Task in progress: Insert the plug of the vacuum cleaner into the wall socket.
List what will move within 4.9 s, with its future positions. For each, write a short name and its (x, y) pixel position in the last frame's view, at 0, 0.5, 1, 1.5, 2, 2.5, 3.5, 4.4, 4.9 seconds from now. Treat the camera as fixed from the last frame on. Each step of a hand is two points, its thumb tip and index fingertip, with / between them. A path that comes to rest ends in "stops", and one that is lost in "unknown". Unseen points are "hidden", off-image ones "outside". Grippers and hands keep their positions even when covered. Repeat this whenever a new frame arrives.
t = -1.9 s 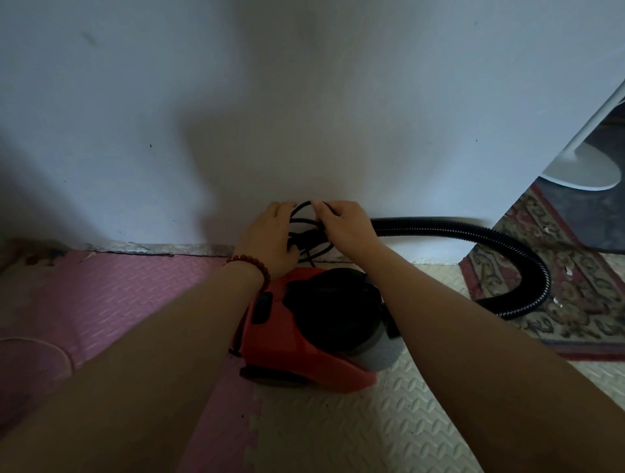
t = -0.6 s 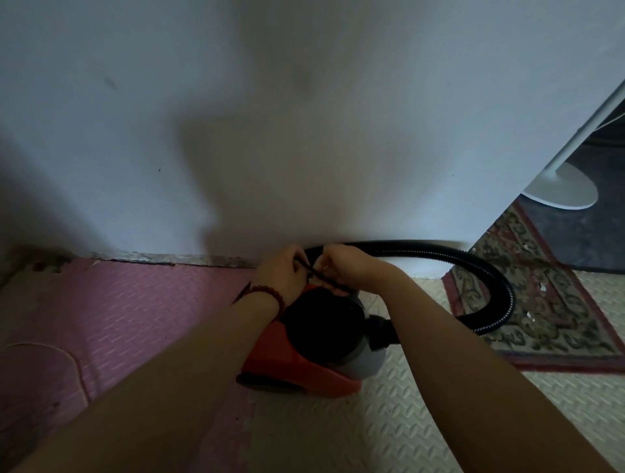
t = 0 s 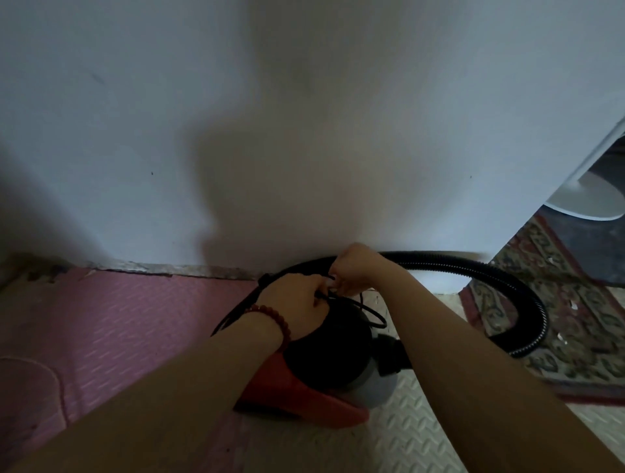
black power plug with cord: (322, 293) (320, 286) (275, 237) (284, 256) (278, 255) (306, 244) (244, 243) outside outside
left hand: (326, 294)/(326, 287) (315, 285)/(302, 292) (306, 274)/(301, 256) (300, 282)/(300, 276) (316, 273)/(298, 262) (346, 285)/(327, 268) (252, 245)/(258, 249) outside unknown
right hand: (336, 274)/(336, 279) (333, 294)/(352, 294) (320, 277)/(320, 276) (316, 293)/(321, 292) (310, 255)/(308, 276) (316, 261)/(315, 263) (256, 247)/(251, 258) outside unknown

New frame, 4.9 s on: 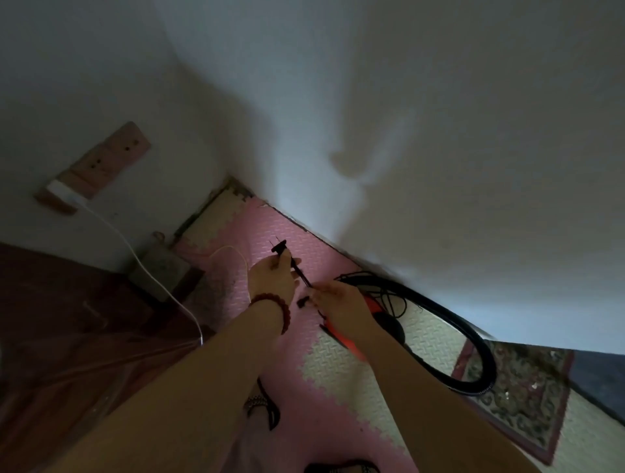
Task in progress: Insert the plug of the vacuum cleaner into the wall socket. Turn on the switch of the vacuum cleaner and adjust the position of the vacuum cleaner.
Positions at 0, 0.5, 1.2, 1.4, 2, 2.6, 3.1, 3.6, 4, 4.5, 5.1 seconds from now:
black power plug with cord: (280, 248) (197, 206) (151, 172) (144, 182) (117, 183) (109, 175) (110, 174) (100, 168) stops
left hand: (287, 249)/(295, 257) (205, 216)/(213, 215) (162, 180)/(171, 177) (150, 187)/(156, 189) (122, 189)/(127, 189) (116, 179)/(119, 177) (118, 176)/(125, 177) (109, 172)/(117, 173) (114, 171)/(125, 175) (132, 186)/(138, 192) (181, 227)/(180, 222)
right hand: (309, 294)/(306, 292) (225, 247)/(221, 248) (193, 210)/(189, 211) (185, 219)/(182, 220) (162, 214)/(160, 215) (158, 207)/(156, 206) (162, 201)/(159, 199) (155, 194)/(151, 193) (154, 193)/(152, 194) (190, 232)/(193, 238) (231, 254)/(230, 242)

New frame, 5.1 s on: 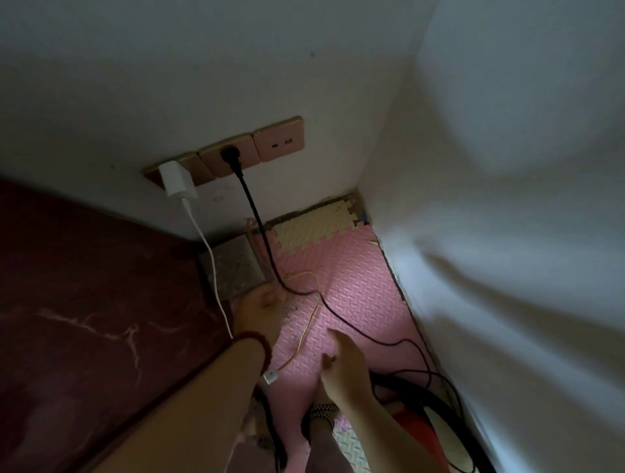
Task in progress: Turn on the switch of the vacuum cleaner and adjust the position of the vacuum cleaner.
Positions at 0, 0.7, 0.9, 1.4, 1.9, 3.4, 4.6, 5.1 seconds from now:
red and black vacuum cleaner: (420, 434) (420, 434) (420, 434) (420, 434) (420, 434) outside outside outside
left hand: (283, 293)/(286, 296) (336, 385)/(341, 369) (375, 440)/(383, 431) outside outside outside outside outside
right hand: (322, 351)/(326, 325) (353, 420)/(358, 407) (384, 456)/(387, 447) outside outside outside outside outside

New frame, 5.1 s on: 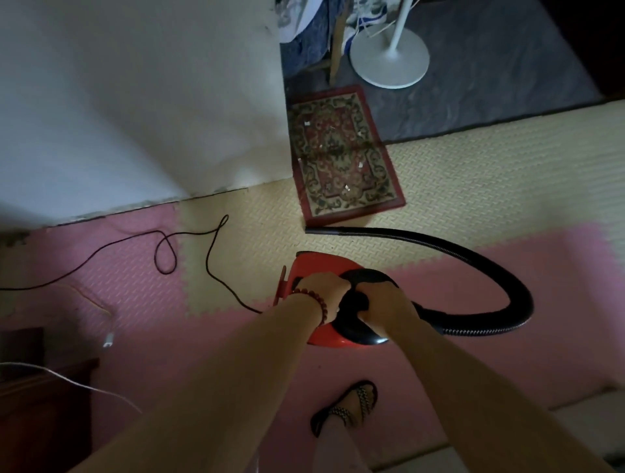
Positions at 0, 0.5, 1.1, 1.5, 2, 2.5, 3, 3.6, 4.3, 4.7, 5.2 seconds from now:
red and black vacuum cleaner: (337, 298) (432, 306) (458, 287) (479, 290) (539, 317) (555, 291) (544, 258) (570, 235) (554, 180) (540, 161) (525, 159)
left hand: (339, 302)/(344, 289) (466, 305)/(463, 290) (502, 265)/(503, 261) (529, 271)/(532, 264) (621, 307)/(616, 298) outside outside/(622, 227) outside outside/(611, 136) (616, 115)/(593, 113) (586, 112)/(568, 117)
right hand: (361, 308)/(357, 300) (487, 308)/(474, 292) (533, 280)/(517, 264) (560, 290)/(545, 272) outside outside outside outside outside outside/(612, 107) (604, 89)/(587, 94)

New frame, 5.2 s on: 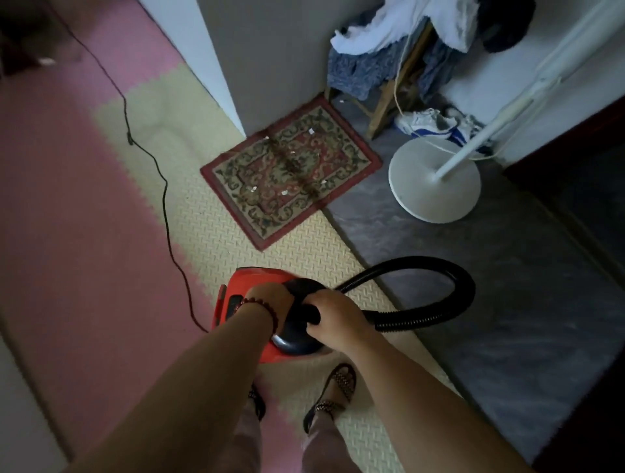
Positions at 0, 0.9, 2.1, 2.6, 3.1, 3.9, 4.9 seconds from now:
red and black vacuum cleaner: (281, 314) (136, 286) (87, 208) (130, 264) (137, 344) (200, 288) (209, 262)
left hand: (281, 316)/(282, 305) (112, 280)/(112, 276) (62, 190)/(60, 200) (111, 253)/(108, 261) (126, 335)/(122, 343) (194, 276)/(192, 282) (196, 242)/(192, 255)
right hand: (306, 320)/(301, 307) (112, 248)/(102, 248) (43, 148)/(63, 145) (88, 227)/(113, 217) (96, 321)/(118, 303) (173, 260)/(180, 251) (175, 236)/(180, 230)

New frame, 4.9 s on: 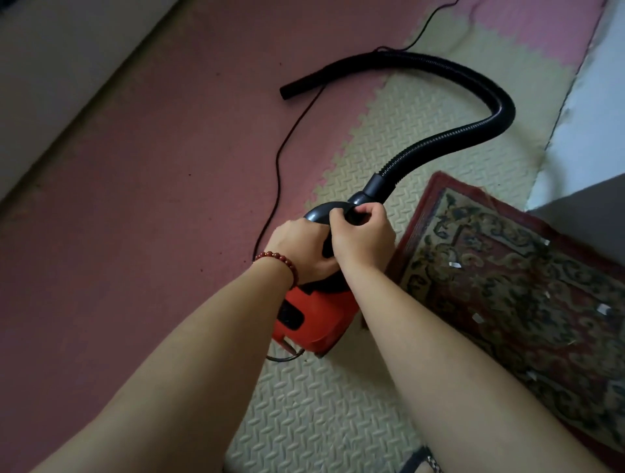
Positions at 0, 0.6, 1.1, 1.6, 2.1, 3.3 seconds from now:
red and black vacuum cleaner: (317, 283) (309, 289) (312, 299) (312, 299) (310, 300) (318, 293)
left hand: (345, 247)/(319, 253) (350, 244)/(349, 241) (314, 229)/(320, 233) (299, 239)/(315, 237) (304, 233)/(304, 228) (288, 228)/(288, 231)
right hand: (339, 206)/(352, 207) (330, 194)/(350, 206) (319, 211)/(334, 205) (292, 246)/(316, 243) (285, 272)/(328, 267) (296, 268)/(333, 261)

